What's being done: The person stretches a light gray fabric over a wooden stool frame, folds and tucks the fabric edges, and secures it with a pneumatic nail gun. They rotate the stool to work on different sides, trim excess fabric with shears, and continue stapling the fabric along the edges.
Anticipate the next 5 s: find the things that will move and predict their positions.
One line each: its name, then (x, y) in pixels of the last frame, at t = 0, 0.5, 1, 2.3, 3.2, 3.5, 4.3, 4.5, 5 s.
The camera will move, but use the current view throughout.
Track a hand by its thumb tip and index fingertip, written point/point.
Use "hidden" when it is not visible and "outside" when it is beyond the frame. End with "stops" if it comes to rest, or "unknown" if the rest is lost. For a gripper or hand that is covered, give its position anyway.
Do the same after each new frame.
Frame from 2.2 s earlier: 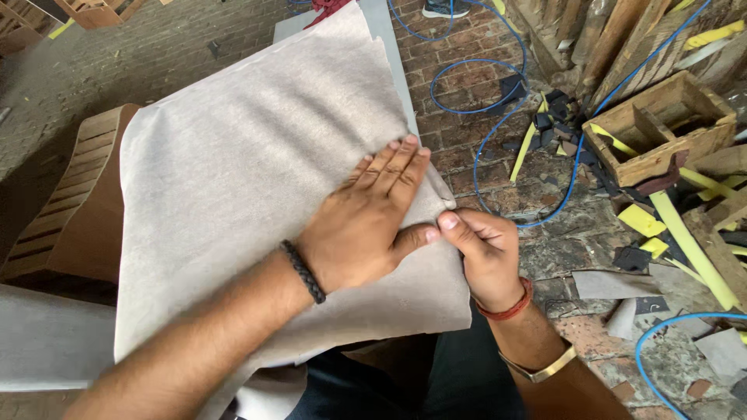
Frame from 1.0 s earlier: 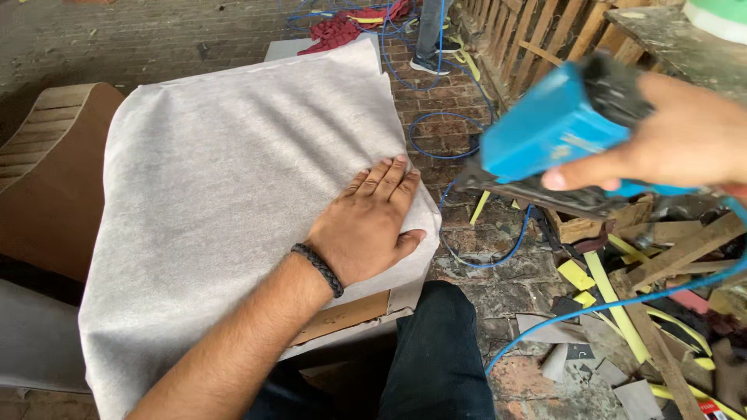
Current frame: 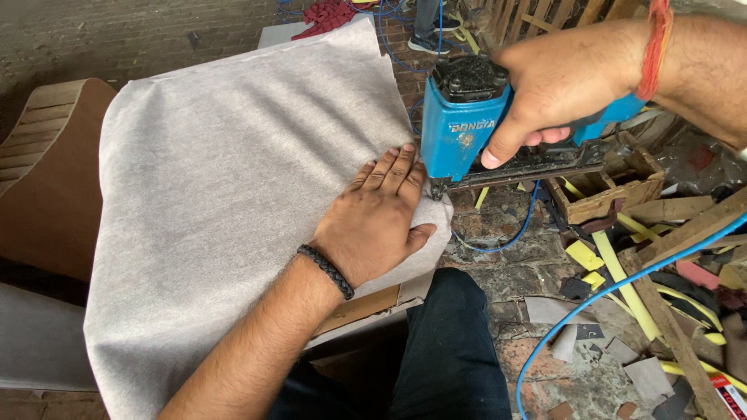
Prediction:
light gray fabric cover: (251, 192) (254, 189) (279, 174) (282, 171) (264, 194) (265, 189) (265, 184) (269, 183) (274, 190)
blue pneumatic nail gun: (473, 123) (476, 124) (481, 205) (299, 298) (466, 251) (484, 257) (479, 260) (465, 270) (447, 280)
left hand: (434, 226)/(415, 160) (435, 225)/(416, 160) (172, 330)/(179, 292) (180, 328)/(192, 305) (297, 335)/(301, 311) (393, 257)/(399, 252) (423, 237)/(430, 245) (422, 235)/(430, 244) (382, 256)/(394, 264)
right hand: (492, 168)/(525, 146) (503, 168)/(535, 147) (467, 257)/(480, 237) (296, 317)/(300, 273) (437, 277)/(454, 282) (451, 281)/(465, 274) (448, 288)/(464, 275) (443, 292)/(455, 281) (422, 302)/(435, 295)

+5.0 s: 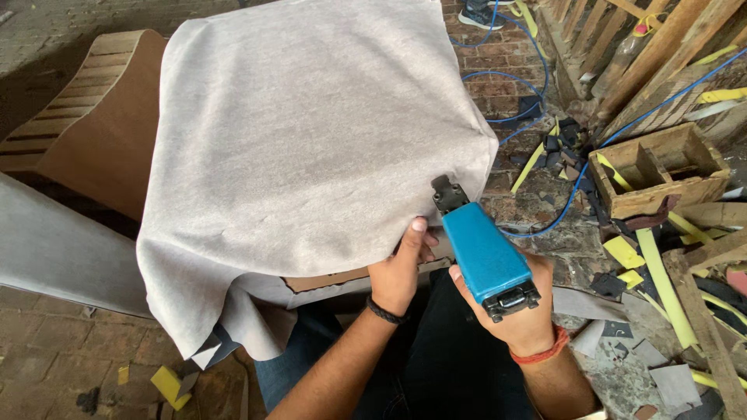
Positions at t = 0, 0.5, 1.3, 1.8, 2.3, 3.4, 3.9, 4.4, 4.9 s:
light gray fabric cover: (315, 140) (320, 131) (324, 121) (319, 113) (329, 136) (356, 127) (332, 132) (302, 135) (301, 144)
blue pneumatic nail gun: (482, 251) (434, 252) (367, 261) (331, 259) (417, 255) outside hidden hidden hidden
large brass-handled shears: hidden hidden hidden hidden hidden outside outside (732, 53) (617, 195)
left hand: (415, 221)/(426, 231) (372, 248)/(392, 247) (296, 251)/(282, 248) (234, 253)/(241, 258) (290, 270)/(311, 278) (446, 274)/(447, 257) (435, 272)/(433, 248) (450, 228)/(459, 234) (460, 230)/(468, 234)
right hand: (453, 268)/(468, 263) (423, 267)/(428, 243) (361, 276)/(364, 231) (327, 285)/(336, 235) (412, 274)/(412, 234) outside outside (738, 263)/(736, 240) (726, 229)/(707, 207)

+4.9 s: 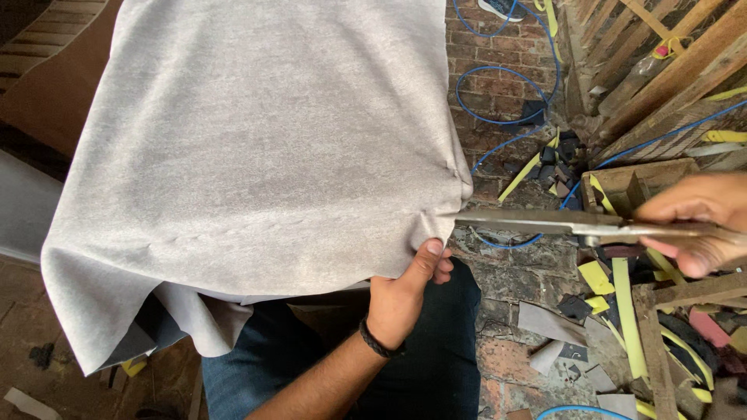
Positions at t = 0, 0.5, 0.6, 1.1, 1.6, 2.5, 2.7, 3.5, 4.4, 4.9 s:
light gray fabric cover: (268, 140) (269, 135) (273, 134) (272, 130) (282, 132) (272, 122) (263, 117) (254, 99) (232, 97) (203, 108)
large brass-handled shears: (595, 225) (536, 217) (534, 215) (543, 224) (487, 235) (434, 221) (431, 207) (341, 204) (387, 186) (345, 210)
left hand: (433, 245)/(441, 248) (451, 251)/(457, 249) (451, 253)/(457, 251) (446, 259)/(450, 256) (447, 270)/(444, 258) (435, 311)/(441, 298) (427, 319)/(424, 316) (412, 362)/(409, 342) (227, 242)/(168, 216) (212, 264)/(197, 267)
right hand: (692, 280)/(679, 251) (609, 255)/(618, 229) (623, 249)/(621, 230) (623, 263)/(629, 257) (547, 263)/(569, 253) (485, 247)/(512, 239) (472, 228)/(501, 226) (373, 233)/(410, 228) (430, 198)/(458, 201) (384, 237)/(417, 230)

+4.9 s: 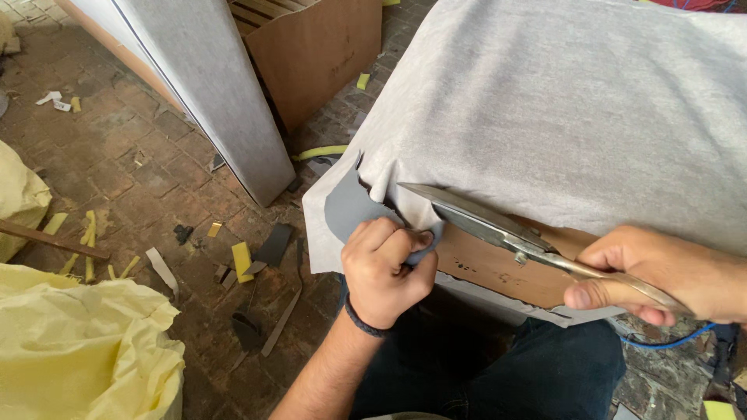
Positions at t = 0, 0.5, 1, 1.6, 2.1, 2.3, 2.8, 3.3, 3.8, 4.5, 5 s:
light gray fabric cover: (560, 123) (530, 122) (558, 123) (575, 134) (598, 111) (581, 120) (591, 120) (529, 151) (525, 156) (511, 176) (493, 175)
upholstered wooden stool frame: (514, 266) (514, 266) (514, 266) (528, 274) (601, 234) (606, 221) (587, 207) (535, 209) (524, 242) stops
large brass-handled shears: (525, 245) (469, 228) (481, 289) (742, 333) outside (744, 242) (691, 292) (712, 271) (723, 270) (733, 320) outside
left hand: (425, 246)/(421, 245) (391, 279)/(387, 280) (315, 233)/(303, 189) (423, 130)/(452, 130) (600, 224)/(577, 159) (515, 275)/(541, 224) (509, 336)/(519, 326) (494, 300)/(505, 297) (353, 181)/(365, 153) (592, 407)/(561, 327) (555, 355)/(586, 347)
right hand: (568, 290)/(598, 298) (489, 284)/(522, 291) (485, 348)/(517, 341) (614, 308)/(619, 329) (719, 214)/(719, 232) (666, 292)/(670, 306) (642, 369)/(646, 368) (672, 352)/(669, 317) (639, 303)/(652, 289) (665, 385)/(679, 381) outside

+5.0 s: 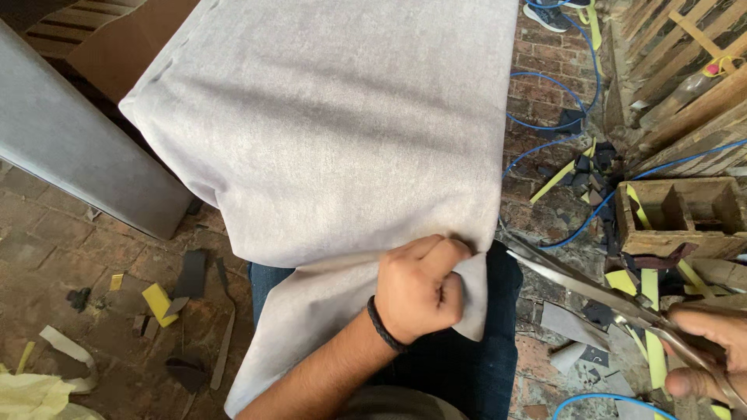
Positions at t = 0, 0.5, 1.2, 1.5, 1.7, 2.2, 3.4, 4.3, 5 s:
light gray fabric cover: (338, 128) (343, 123) (357, 103) (362, 102) (366, 95) (380, 75) (405, 39) (369, 64) (357, 92)
upholstered wooden stool frame: (350, 204) (350, 204) (350, 204) (350, 204) (350, 204) (350, 204) (350, 204) (350, 204) (353, 173)
large brass-handled shears: (619, 306) (557, 245) (527, 224) (508, 217) (478, 205) (403, 174) (234, 131) (486, 130) outside
gray fabric offcut: hidden hidden hidden hidden hidden hidden hidden (125, 300) (33, 298)
left hand: (441, 274)/(460, 258) (462, 265)/(471, 253) (463, 271)/(476, 261) (449, 268)/(471, 263) (445, 274)/(471, 270) (464, 287)/(487, 283) (485, 300)/(499, 292) (53, 274)/(14, 262) (304, 145)/(296, 128)
right hand: (654, 381)/(660, 341) (613, 315)/(622, 287) (595, 293)/(610, 268) (555, 277)/(582, 264) (524, 264)/(558, 256) (460, 229)/(494, 233) (295, 169)/(346, 173) (504, 212)/(516, 216) (429, 67)/(462, 51)

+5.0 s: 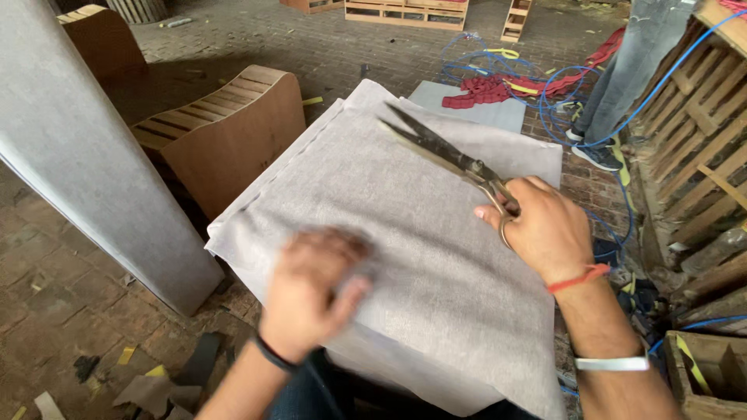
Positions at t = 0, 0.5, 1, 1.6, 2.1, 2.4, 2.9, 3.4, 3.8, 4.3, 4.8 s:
light gray fabric cover: (409, 228) (397, 240) (429, 216) (465, 208) (465, 191) (468, 199) (466, 211) (468, 212) (470, 206) (468, 201) (477, 200)
upholstered wooden stool frame: (403, 327) (364, 336) (413, 328) (444, 318) (395, 325) stops
large brass-handled shears: (469, 169) (516, 221) (642, 228) (520, 190) (464, 176) stops
left hand: (355, 275)/(350, 255) (204, 208)/(231, 213) (229, 217)/(266, 217) (299, 286)/(316, 235) (355, 256)/(362, 239) (357, 262)/(364, 244) (362, 303)/(361, 254) (350, 293)/(366, 265) (358, 261)/(364, 255) (360, 269)/(363, 247) (355, 269)/(364, 255)
right hand: (477, 214)/(508, 204) (504, 280)/(538, 256) (594, 241)/(598, 230) (545, 237)/(575, 220) (452, 266)/(451, 209) (359, 277)/(356, 259) (367, 305)/(358, 288) (376, 296)/(374, 281) (367, 280)/(380, 245) (374, 277)/(381, 259) (428, 259)/(429, 255)

